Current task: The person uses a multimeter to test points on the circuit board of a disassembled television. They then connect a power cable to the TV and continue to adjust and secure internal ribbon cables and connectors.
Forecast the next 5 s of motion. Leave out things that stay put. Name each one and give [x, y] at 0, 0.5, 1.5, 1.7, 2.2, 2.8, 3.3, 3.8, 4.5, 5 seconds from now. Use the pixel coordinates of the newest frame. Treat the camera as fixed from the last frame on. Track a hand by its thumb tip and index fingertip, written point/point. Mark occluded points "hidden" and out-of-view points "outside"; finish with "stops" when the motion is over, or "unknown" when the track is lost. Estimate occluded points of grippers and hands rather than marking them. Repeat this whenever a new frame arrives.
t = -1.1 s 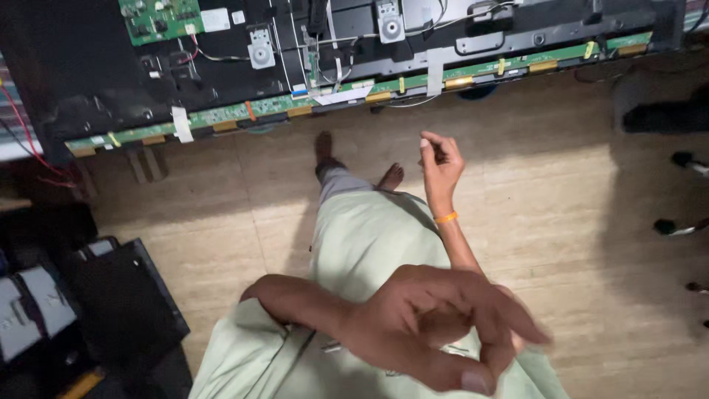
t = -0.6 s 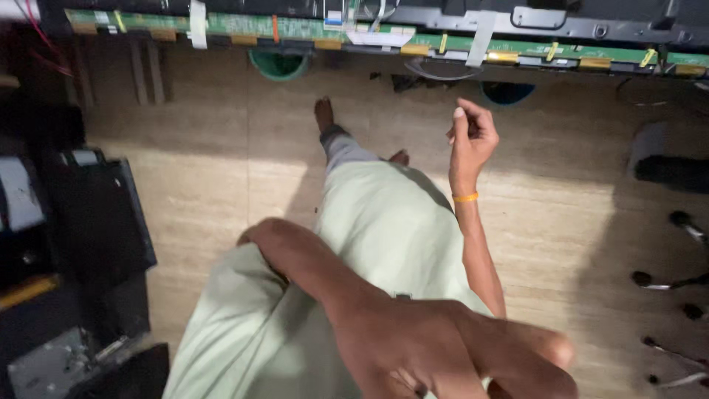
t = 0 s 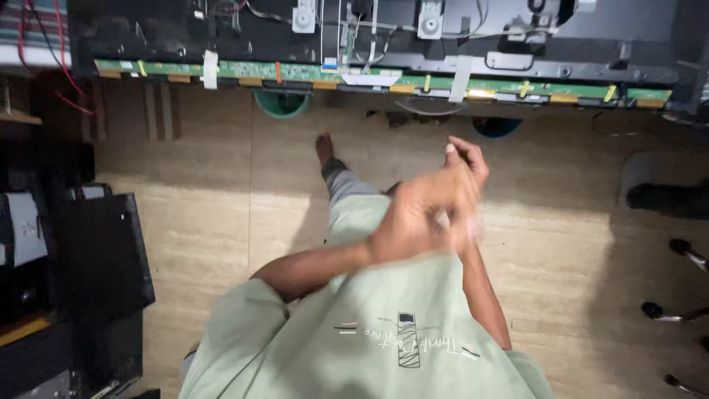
left hand: [464, 234]/[456, 230] [384, 101]/[380, 95] outside outside outside outside outside outside outside outside
right hand: [448, 149]/[451, 140] [449, 92]/[455, 79] outside outside outside outside outside outside stops

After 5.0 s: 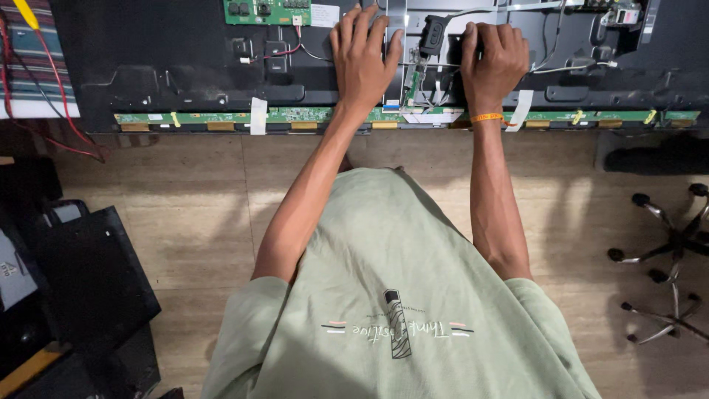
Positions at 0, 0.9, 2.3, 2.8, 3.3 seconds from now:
left hand: [398, 34]/[385, 21] [408, 17]/[395, 2] [405, 9]/outside [396, 30]/[384, 19] [384, 34]/[376, 23]
right hand: [474, 27]/[477, 33] [486, 24]/[484, 27] [483, 6]/[484, 18] [471, 20]/[477, 32] [466, 26]/[470, 34]

